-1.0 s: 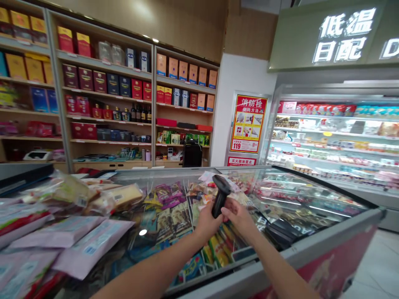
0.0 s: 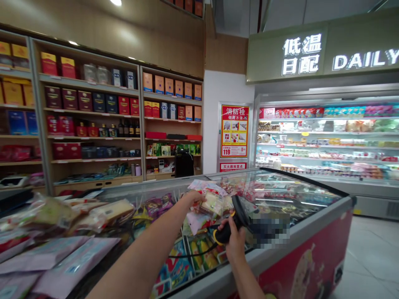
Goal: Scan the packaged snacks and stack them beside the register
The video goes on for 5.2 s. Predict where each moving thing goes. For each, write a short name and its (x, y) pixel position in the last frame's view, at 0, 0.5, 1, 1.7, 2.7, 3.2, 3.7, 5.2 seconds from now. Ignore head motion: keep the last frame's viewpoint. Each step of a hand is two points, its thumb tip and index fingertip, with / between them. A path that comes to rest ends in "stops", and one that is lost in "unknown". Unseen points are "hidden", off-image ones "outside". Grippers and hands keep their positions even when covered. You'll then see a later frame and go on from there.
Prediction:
black barcode scanner: (234, 220) (221, 208) (194, 204) (193, 215) (190, 220) (173, 215) (115, 225) (203, 188)
clear-wrapped bread with green label: (186, 208) (158, 214) (159, 213) (170, 199) (169, 201) (152, 196) (82, 212) (84, 218)
right hand: (230, 216)/(230, 215) (214, 208)/(217, 213) (188, 203)/(192, 207) (184, 220)/(189, 220) (183, 224)/(187, 226) (163, 217)/(171, 218) (101, 225)/(107, 228) (196, 189)/(200, 191)

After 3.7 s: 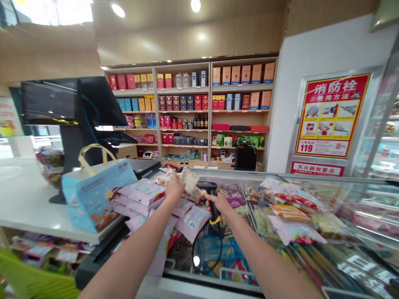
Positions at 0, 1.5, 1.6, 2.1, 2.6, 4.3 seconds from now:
black barcode scanner: (211, 198) (291, 188) (289, 188) (282, 193) (275, 204) (200, 196)
clear-wrapped square bread: hidden (256, 186) (251, 185) (244, 184) (242, 187) (177, 178)
left hand: (182, 183)/(180, 180) (252, 177)/(252, 178) (246, 175)/(248, 177) (247, 189)/(244, 187) (243, 187)/(240, 190) (171, 180)/(167, 176)
right hand: (203, 195)/(206, 199) (283, 187)/(286, 190) (281, 187)/(283, 191) (274, 190)/(278, 196) (266, 200)/(273, 208) (192, 195)/(197, 199)

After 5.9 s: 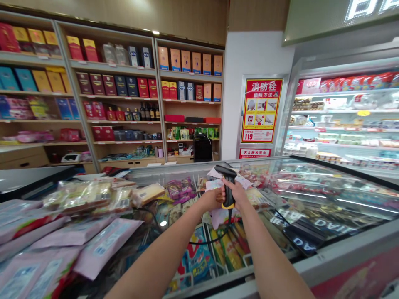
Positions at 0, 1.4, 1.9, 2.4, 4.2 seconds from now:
black barcode scanner: (227, 183) (215, 196) (210, 197) (152, 209) (219, 194)
clear-wrapped bread with orange label: (221, 198) (196, 191) (191, 190) (122, 203) (87, 214)
pink snack pouch: (220, 216) (220, 216) (220, 216) (220, 216) (211, 215)
left hand: (222, 206)/(222, 201) (186, 185)/(185, 189) (182, 184)/(180, 189) (111, 191)/(108, 193) (211, 206)/(208, 200)
right hand: (220, 180)/(224, 184) (209, 197)/(213, 202) (201, 196)/(208, 202) (139, 209)/(147, 212) (212, 190)/(216, 194)

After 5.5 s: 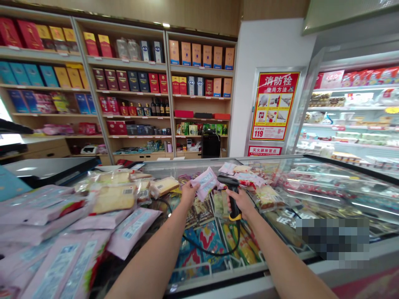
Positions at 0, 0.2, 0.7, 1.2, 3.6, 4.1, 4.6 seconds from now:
black barcode scanner: (232, 194) (231, 196) (202, 197) (132, 209) (232, 183) (229, 194) (228, 195)
pink snack pouch: (206, 182) (203, 184) (174, 181) (73, 192) (110, 197) stops
pink snack pouch: (226, 186) (226, 186) (226, 186) (226, 186) (206, 180) (204, 184) (204, 184)
left hand: (201, 184)/(197, 183) (201, 185)/(197, 184) (174, 181)/(172, 179) (86, 189)/(86, 187) (204, 185)/(200, 180) (198, 186)/(196, 184) (199, 187)/(197, 185)
right hand: (223, 189)/(228, 195) (223, 191)/(228, 197) (192, 195)/(199, 202) (116, 208)/(128, 210) (226, 183)/(227, 186) (221, 191)/(225, 196) (221, 192)/(226, 198)

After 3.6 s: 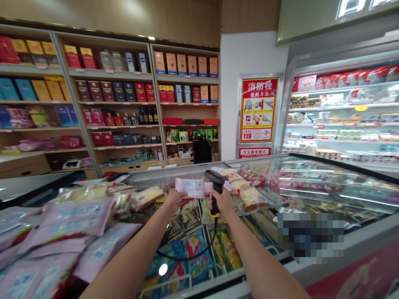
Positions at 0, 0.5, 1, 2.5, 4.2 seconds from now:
black barcode scanner: (215, 189) (213, 200) (212, 201) (95, 221) (222, 190)
pink snack pouch: (191, 188) (191, 191) (190, 191) (35, 219) (55, 201)
pink snack pouch: (218, 189) (218, 189) (218, 189) (218, 189) (208, 185)
left hand: (189, 193)/(186, 187) (184, 194)/(183, 193) (185, 195)/(183, 193) (63, 224)/(70, 204) (219, 191)/(218, 187)
right hand: (209, 189)/(211, 191) (205, 197)/(209, 202) (205, 199)/(210, 204) (76, 222)/(93, 220) (213, 187)/(218, 189)

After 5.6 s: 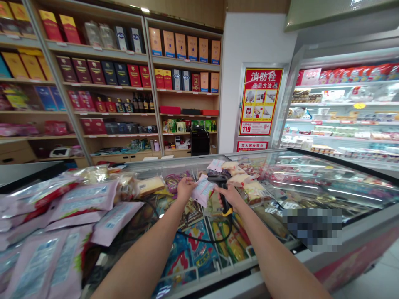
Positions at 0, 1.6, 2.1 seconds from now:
black barcode scanner: (221, 191) (221, 189) (208, 194)
pink snack pouch: (202, 191) (195, 178) (183, 182)
left hand: (199, 182)/(193, 180) (188, 176)/(187, 178) (181, 175)/(179, 179)
right hand: (213, 188)/(219, 191) (213, 188)/(218, 194) (200, 192)/(205, 195)

